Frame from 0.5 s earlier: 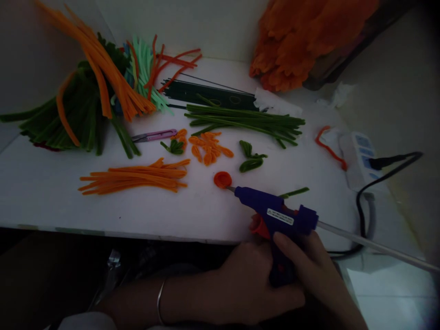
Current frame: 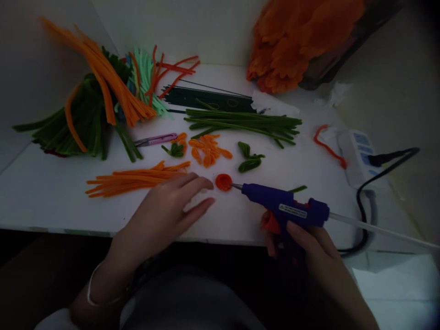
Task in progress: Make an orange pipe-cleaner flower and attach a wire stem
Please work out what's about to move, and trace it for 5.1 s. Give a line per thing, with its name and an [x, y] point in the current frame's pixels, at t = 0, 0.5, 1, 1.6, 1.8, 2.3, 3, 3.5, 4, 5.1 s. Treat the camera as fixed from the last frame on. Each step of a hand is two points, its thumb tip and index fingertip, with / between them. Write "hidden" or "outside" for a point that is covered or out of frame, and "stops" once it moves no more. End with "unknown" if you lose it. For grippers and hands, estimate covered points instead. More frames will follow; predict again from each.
blue hot glue gun: [287, 211] [328, 201] [295, 182] [278, 181] [278, 180] [277, 181] [286, 181] [380, 175] [367, 181] [376, 185]
red-orange pipe-cleaner coil: [223, 182] [224, 182] [223, 185] [223, 186] [224, 186] [224, 187] [224, 188] [223, 189] [218, 191] [212, 192]
left hand: [215, 203]/[214, 195] [217, 185]/[225, 173] [219, 187]/[225, 179] [220, 189]/[223, 182] [221, 189]/[222, 180] [222, 192]/[222, 181] [220, 193]/[220, 182] [220, 193]/[219, 183] [213, 193]/[215, 182] [188, 191]/[199, 190]
right hand: [280, 217]/[266, 225] [321, 211]/[293, 209] [298, 184]/[263, 177] [284, 179]/[256, 181] [284, 180]/[256, 181] [281, 181]/[254, 182] [293, 181]/[266, 183] [392, 181]/[344, 174] [372, 186]/[333, 181] [373, 192]/[341, 187]

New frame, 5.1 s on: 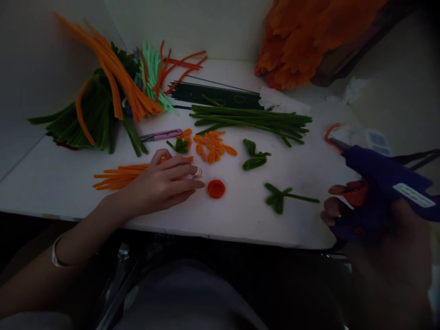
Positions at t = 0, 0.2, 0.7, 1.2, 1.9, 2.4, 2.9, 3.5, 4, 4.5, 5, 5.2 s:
blue hot glue gun: [393, 188] [358, 189] [265, 186] [261, 183] [260, 181] [261, 181] [260, 182] [257, 181] [260, 179] [261, 179] [260, 178] [267, 180]
left hand: [191, 187]/[203, 186] [193, 183]/[202, 187] [203, 184]/[208, 192] [205, 185]/[208, 192] [206, 185]/[211, 186] [213, 185]/[214, 183] [214, 186]/[212, 182] [213, 187]/[212, 184] [213, 187]/[211, 184] [213, 186]/[211, 185] [207, 184]/[212, 183] [198, 181]/[206, 182]
right hand: [390, 194]/[353, 189] [326, 200]/[312, 188] [249, 200]/[237, 189] [246, 197]/[235, 184] [247, 193]/[237, 180] [246, 193]/[237, 182] [246, 195]/[235, 182] [245, 193]/[234, 181] [246, 193]/[237, 183] [247, 191]/[237, 180] [248, 190]/[240, 179] [254, 190]/[246, 179]

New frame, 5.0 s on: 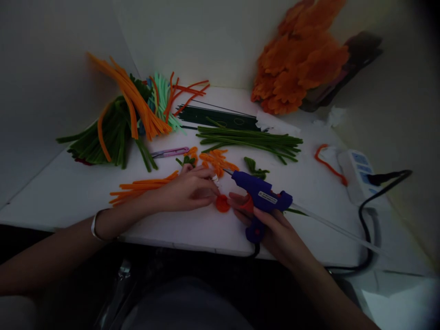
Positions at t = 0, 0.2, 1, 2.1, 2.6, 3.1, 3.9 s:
blue hot glue gun: [263, 193] [270, 196] [333, 205] [283, 224] [271, 220] [274, 221] [279, 224]
left hand: [214, 199]/[218, 198] [208, 196]/[214, 197] [214, 201]/[216, 196] [218, 207]/[223, 193] [220, 209]/[220, 193] [216, 205]/[222, 198] [218, 205]/[221, 195]
right hand: [253, 205]/[245, 195] [258, 204]/[250, 194] [334, 220]/[306, 203] [293, 247]/[265, 241] [274, 239]/[256, 244] unknown

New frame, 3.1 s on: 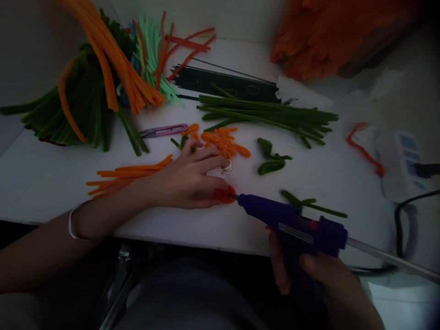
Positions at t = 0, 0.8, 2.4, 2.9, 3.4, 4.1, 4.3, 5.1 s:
blue hot glue gun: [303, 234] [312, 239] [407, 198] [330, 178] [338, 178] [340, 182] stops
left hand: [220, 199]/[227, 190] [222, 200]/[226, 187] [220, 198]/[239, 176] [212, 190]/[241, 186] [211, 195]/[234, 205] [213, 197]/[235, 206] [213, 197]/[231, 204] [214, 201]/[233, 204]

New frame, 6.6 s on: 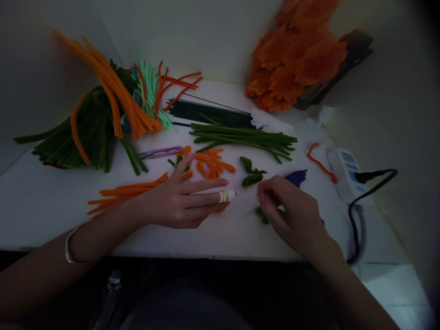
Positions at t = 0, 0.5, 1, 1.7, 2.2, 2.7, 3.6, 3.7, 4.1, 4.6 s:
orange pipe-cleaner petal: [229, 167] [229, 167] [234, 164] [242, 205] [226, 206] [221, 207] [218, 209] stops
left hand: [208, 210]/[222, 209] [206, 203]/[217, 196] [204, 206]/[214, 200] [215, 208]/[220, 195] [215, 211]/[220, 196] [214, 204]/[212, 202] stops
right hand: [264, 194]/[261, 199] [267, 166]/[257, 151] [240, 167]/[239, 168] [246, 213]/[243, 207] [236, 220]/[232, 214] [234, 220]/[228, 213] [232, 227]/[225, 220] [233, 228]/[224, 221] stops

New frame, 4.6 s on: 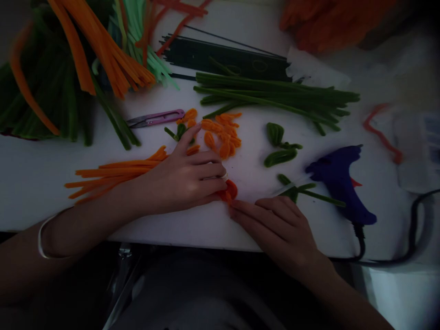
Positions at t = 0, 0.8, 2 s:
orange pipe-cleaner petal: [230, 201] [232, 211] [229, 195]
right hand: [249, 221]/[234, 212] [254, 221]/[254, 212] [241, 200]/[233, 198]

